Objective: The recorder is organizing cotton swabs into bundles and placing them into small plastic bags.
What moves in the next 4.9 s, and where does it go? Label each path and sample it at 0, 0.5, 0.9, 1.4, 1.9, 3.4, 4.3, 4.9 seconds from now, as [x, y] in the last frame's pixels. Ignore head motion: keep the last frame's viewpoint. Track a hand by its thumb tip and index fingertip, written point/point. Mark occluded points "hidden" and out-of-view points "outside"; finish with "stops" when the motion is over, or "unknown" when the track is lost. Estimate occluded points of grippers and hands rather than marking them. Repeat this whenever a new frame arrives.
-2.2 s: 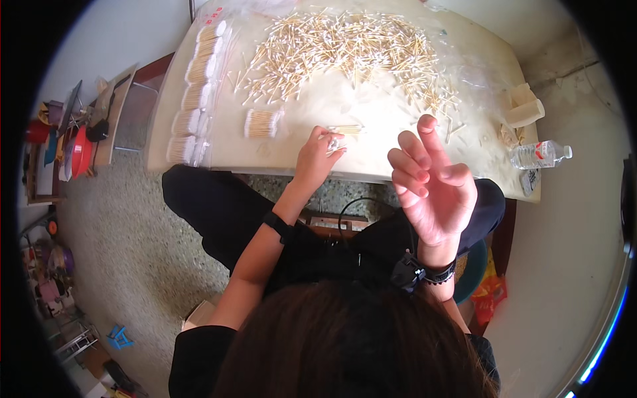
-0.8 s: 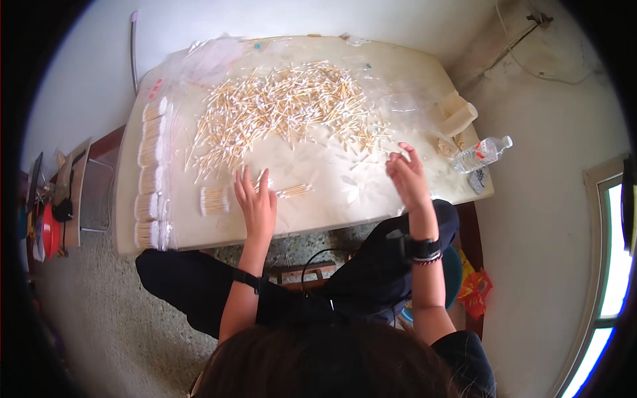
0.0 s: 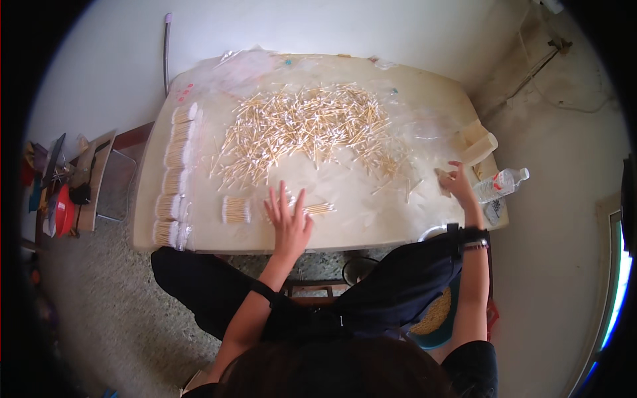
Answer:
crumpled beige tissue: [444, 181] [361, 242] [351, 261] [357, 263] [320, 235] [326, 231] [311, 229] [448, 172]
left hand: [304, 214]/[303, 192] [359, 248]/[362, 228] [346, 263]/[351, 251] [352, 262]/[354, 256] [319, 219]/[317, 217] [330, 239]/[333, 232] [313, 214]/[310, 206] [299, 235]/[289, 204]
right hand: [439, 179]/[447, 163] [369, 238]/[360, 191] [353, 261]/[353, 191] [362, 257]/[366, 189] [370, 238]/[343, 191] [338, 237]/[360, 186] [355, 216]/[339, 191] [449, 176]/[457, 159]

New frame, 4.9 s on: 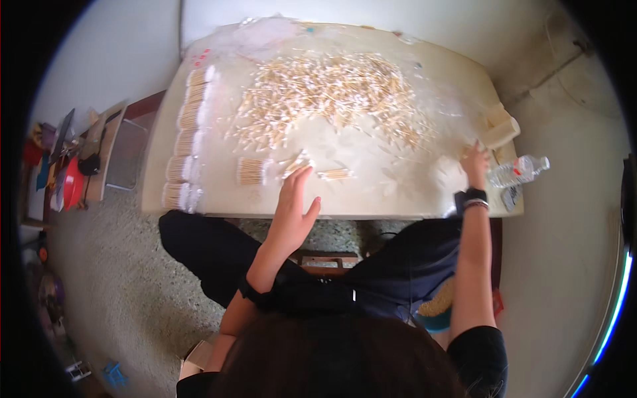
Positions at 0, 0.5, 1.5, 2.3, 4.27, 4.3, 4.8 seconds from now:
loose handful of cotton swabs: [297, 163] [297, 163] [299, 163] [297, 149] [289, 158] stops
left hand: [317, 200]/[309, 166] [337, 194]/[331, 167] [313, 169]/[310, 159] [293, 147]/[296, 141] [310, 151]/[310, 151] [316, 154]/[316, 154] [335, 169]/[334, 167]
right hand: [469, 157]/[477, 141] [345, 182]/[346, 158] [362, 166]/[367, 151] [358, 167]/[365, 150] [352, 164]/[351, 156] stops

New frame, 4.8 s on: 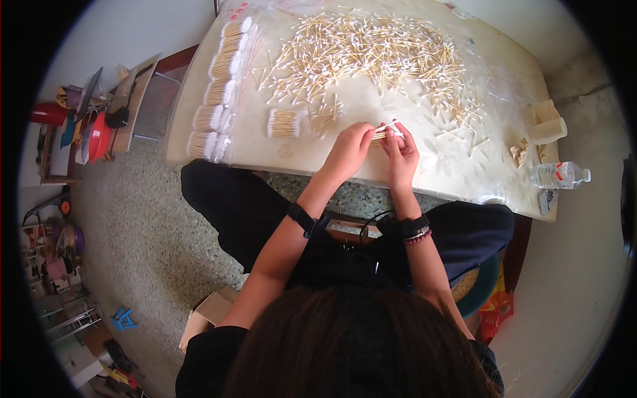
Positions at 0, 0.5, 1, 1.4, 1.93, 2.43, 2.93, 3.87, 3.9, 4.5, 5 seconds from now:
beige tissue roll: [547, 130] [547, 130] [547, 130] [547, 130] [547, 130] [547, 130] [566, 119] [434, 169] [442, 170] [551, 112] [548, 138]
beige tissue sheet: hidden hidden hidden hidden hidden hidden hidden [361, 130] [361, 143] [295, 95] [377, 97]
small bunch of cotton swabs: [384, 130] [379, 130] [382, 130] [373, 133] [377, 139] [362, 120] [367, 120] hidden hidden [360, 116] [360, 116]
left hand: [372, 133]/[371, 131] [365, 133]/[366, 131] [369, 131]/[370, 129] [355, 124]/[361, 113] [367, 139]/[366, 135] [360, 119]/[359, 116] [361, 107]/[361, 98] [372, 142]/[390, 128] [365, 151]/[387, 137] [309, 101]/[296, 83] [377, 110]/[359, 91]
right hand: [390, 133]/[393, 122] [383, 133]/[384, 120] [387, 128]/[387, 117] [373, 136]/[373, 121] [378, 142]/[383, 125] [543, 128]/[556, 149] [555, 116]/[565, 126] [427, 155]/[420, 141] [426, 157]/[425, 140] [543, 100]/[559, 114] [545, 125]/[561, 138]

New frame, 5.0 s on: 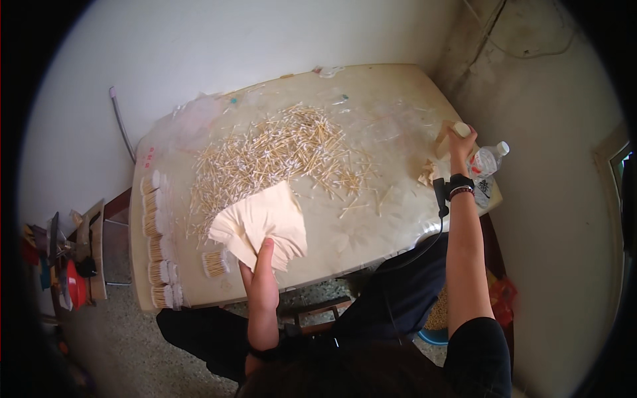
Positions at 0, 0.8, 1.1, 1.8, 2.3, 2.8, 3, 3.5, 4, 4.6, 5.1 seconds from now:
beige tissue roll: [453, 137] [429, 167] stops
beige tissue sheet: [261, 225] [273, 240] [282, 290] outside outside outside outside outside [284, 356] [262, 282] [268, 329]
left hand: [262, 239]/[248, 224] [232, 254]/[256, 247] [164, 363]/[155, 392] outside outside outside outside outside outside [204, 295]/[216, 275] [210, 330]/[216, 328]
right hand: [446, 126]/[468, 125] [301, 246]/[282, 233] [397, 303]/[377, 290] [331, 352]/[313, 329] [338, 384]/[324, 357] outside/[331, 372] outside/[360, 392] outside [355, 373]/[358, 357] [324, 270]/[306, 248] [313, 296]/[300, 302]

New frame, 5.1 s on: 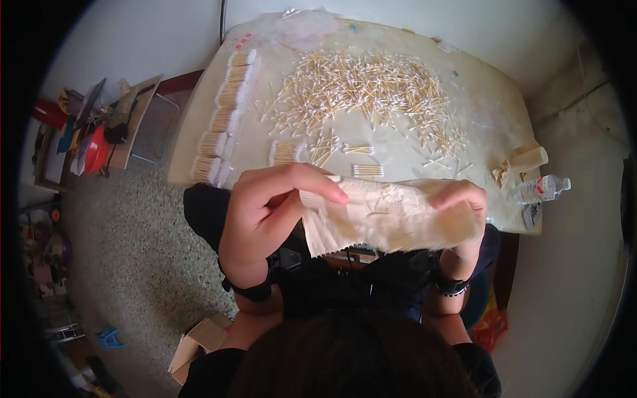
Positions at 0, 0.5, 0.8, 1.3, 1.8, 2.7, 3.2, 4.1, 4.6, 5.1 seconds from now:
beige tissue sheet: [388, 214] [391, 213] [393, 213] [397, 212] [395, 187] hidden hidden hidden hidden hidden
loose handful of cotton swabs: [324, 148] [324, 148] [324, 148] [324, 148] [324, 148] [324, 148] [324, 148] [324, 148] [324, 148] [320, 132]
left hand: [310, 194]/[328, 191] outside outside [346, 205]/[301, 193] [373, 189]/[365, 152] [299, 192]/[298, 167] [346, 192]/[347, 168] [357, 165]/[357, 143] [355, 148]/[357, 127] [330, 143]/[331, 142]
right hand: [444, 197]/[426, 200] [563, 338]/[524, 344] [548, 363]/[539, 362] [426, 204]/[467, 153] [401, 198]/[427, 152] [391, 204]/[384, 197] [345, 227]/[344, 219] [366, 161]/[364, 140] [363, 147]/[361, 127] [369, 149]/[365, 140]

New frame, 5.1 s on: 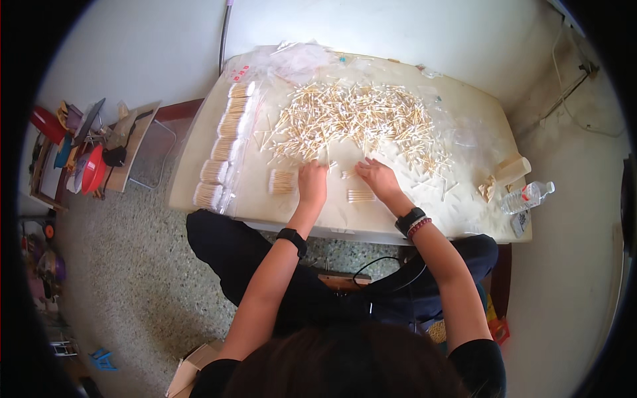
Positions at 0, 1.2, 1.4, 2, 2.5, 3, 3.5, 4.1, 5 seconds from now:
loose handful of cotton swabs: [317, 159] [332, 152] stops
left hand: [326, 170]/[326, 169] [356, 203]/[355, 180] [355, 198]/[352, 176] [334, 171]/[334, 162] [334, 177]/[334, 166] [333, 184]/[327, 169] [359, 220]/[355, 196] stops
right hand: [362, 174]/[358, 166] [360, 198]/[364, 178] [358, 195]/[364, 176] [382, 174]/[387, 160] [381, 183]/[388, 169] [376, 193]/[385, 169] [363, 222]/[365, 195] stops

